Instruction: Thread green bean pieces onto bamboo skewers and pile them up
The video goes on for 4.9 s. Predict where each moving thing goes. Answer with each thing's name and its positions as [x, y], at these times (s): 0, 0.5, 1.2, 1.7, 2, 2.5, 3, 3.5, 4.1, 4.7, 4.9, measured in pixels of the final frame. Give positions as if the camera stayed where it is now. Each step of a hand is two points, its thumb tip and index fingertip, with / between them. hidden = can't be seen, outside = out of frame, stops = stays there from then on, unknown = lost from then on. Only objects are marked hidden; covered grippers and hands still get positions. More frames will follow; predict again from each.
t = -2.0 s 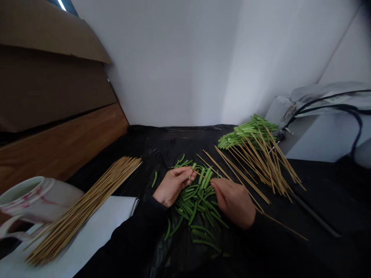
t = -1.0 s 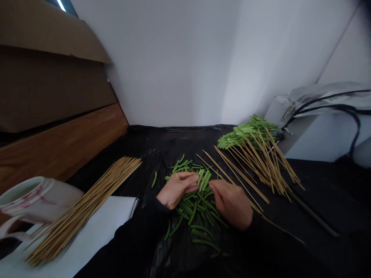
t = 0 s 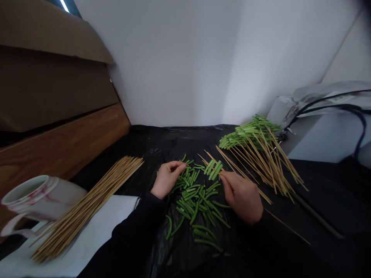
bamboo skewer with several green bean pieces: [215, 171] [215, 170] [218, 166] [213, 172] [209, 175] [209, 177] [209, 178] stops
green bean piece: [209, 167] [209, 166] [212, 163] [207, 169] [203, 173] [202, 174] [202, 175] [201, 176] stops
left hand: [187, 165]/[187, 165] [193, 175]/[195, 175] [218, 206]/[221, 206] [198, 174]/[198, 169] [195, 170]/[197, 168] [195, 169]/[197, 168] [196, 169]/[195, 169] [197, 172]/[197, 171] [198, 172]/[198, 172] stops
right hand: [223, 178]/[218, 175] [224, 178]/[218, 175] [227, 175]/[222, 172] [222, 180]/[216, 177] [218, 184]/[213, 183] [217, 184]/[212, 185] [218, 186]/[212, 187] stops

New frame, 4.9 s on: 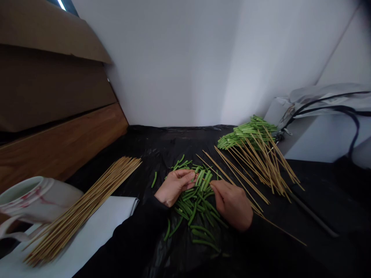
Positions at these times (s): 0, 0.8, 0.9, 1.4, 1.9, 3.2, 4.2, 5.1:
green bean piece: hidden hidden hidden hidden hidden [184, 165] [190, 169] [192, 172]
left hand: [198, 174]/[197, 174] [199, 175]/[197, 175] [193, 170]/[193, 170] [178, 167]/[180, 166] [178, 172]/[180, 170] [182, 172]/[183, 171] [191, 170]/[192, 167] [193, 172]/[194, 171]

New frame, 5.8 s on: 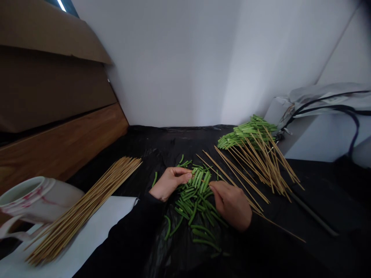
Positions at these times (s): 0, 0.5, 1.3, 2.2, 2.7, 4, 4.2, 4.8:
bamboo skewer with several green bean pieces: [204, 181] [203, 182] [194, 163] [235, 153] [232, 150] stops
green bean piece: [199, 179] [198, 180] [172, 152] hidden hidden hidden hidden hidden
green bean piece: [196, 178] [195, 178] [169, 151] hidden hidden hidden hidden hidden
green bean piece: [193, 176] [193, 177] [167, 150] hidden hidden hidden hidden hidden
left hand: [193, 176]/[195, 174] [194, 177]/[195, 175] [171, 156]/[168, 155] [182, 163]/[181, 158] stops
right hand: [214, 188]/[208, 190] [214, 188]/[208, 190] [223, 177]/[217, 177] [254, 170]/[247, 160] [231, 172]/[231, 176] [241, 171]/[240, 174] [241, 169]/[239, 170] [240, 174]/[242, 176]

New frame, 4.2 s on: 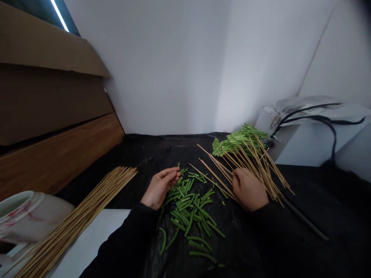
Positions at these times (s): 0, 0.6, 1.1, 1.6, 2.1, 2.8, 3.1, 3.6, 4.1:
bamboo skewer: [223, 168] [226, 172] [226, 173] [217, 173] [228, 171] [227, 161] [209, 178] [213, 175] [217, 175]
left hand: [179, 172]/[179, 169] [178, 172]/[179, 169] [179, 172]/[179, 169] [181, 171]/[182, 170] [183, 172]/[184, 171] [181, 172]/[183, 171] [181, 173]/[181, 169] [172, 167]/[172, 166] [171, 166]/[173, 164]
right hand: [236, 175]/[234, 177] [235, 181]/[237, 183] [238, 182]/[238, 185] [225, 179]/[226, 183] [237, 180]/[234, 176] [239, 178]/[228, 167] [222, 189]/[211, 185] [226, 181]/[222, 177] [228, 180]/[221, 175]

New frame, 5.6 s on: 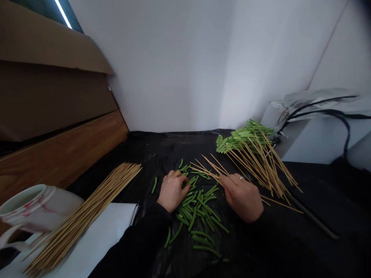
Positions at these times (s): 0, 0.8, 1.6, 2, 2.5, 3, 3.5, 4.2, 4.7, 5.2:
bamboo skewer: [238, 188] [240, 180] [241, 191] [244, 196] [246, 196] [245, 196] [246, 197] [246, 201] [243, 201] [243, 204]
green bean piece: hidden [192, 179] [184, 171] [185, 172] [187, 172] stops
left hand: [190, 185]/[189, 184] [192, 184]/[192, 174] [186, 171]/[188, 169] [186, 173]/[189, 169] [188, 174]/[190, 171] [188, 174]/[191, 171] [189, 175]/[191, 172] [191, 177]/[192, 175] [190, 174]/[190, 172] [190, 173]/[189, 171]
right hand: [225, 182]/[220, 181] [226, 175]/[218, 166] [215, 180]/[204, 171] [213, 183]/[203, 173] [210, 185]/[202, 175] [211, 184]/[201, 176] [209, 186]/[201, 176] [209, 188]/[202, 179] stops

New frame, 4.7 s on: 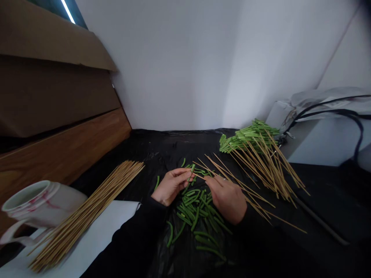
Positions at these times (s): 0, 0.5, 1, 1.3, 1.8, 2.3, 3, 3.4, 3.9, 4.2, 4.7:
bamboo skewer: [248, 202] [248, 206] [244, 209] [244, 212] [247, 200] [249, 204] [241, 201] [249, 195] stops
green bean piece: [191, 173] [191, 174] [193, 173] [194, 174] [192, 171] [191, 173] [202, 178] [210, 172] [209, 173] stops
curved green bean piece: [158, 182] [158, 182] [158, 182] [158, 182] [158, 182] [158, 182] [158, 182] [158, 182] [158, 182] [170, 178] [180, 169]
left hand: [193, 174]/[193, 171] [193, 173]/[193, 171] [195, 174]/[195, 173] [196, 174]/[196, 174] [193, 172]/[193, 172] [194, 173]/[193, 173] [202, 180]/[203, 180] [182, 166]/[182, 172] [161, 182]/[155, 183] [173, 182]/[174, 180] [179, 175]/[180, 173]
right hand: [211, 185]/[205, 179] [212, 186]/[205, 181] [211, 186]/[205, 186] [211, 187]/[205, 189] [209, 182]/[207, 185] [213, 185]/[210, 190] [207, 184]/[205, 188] [216, 177]/[212, 178] [216, 178]/[211, 179] stops

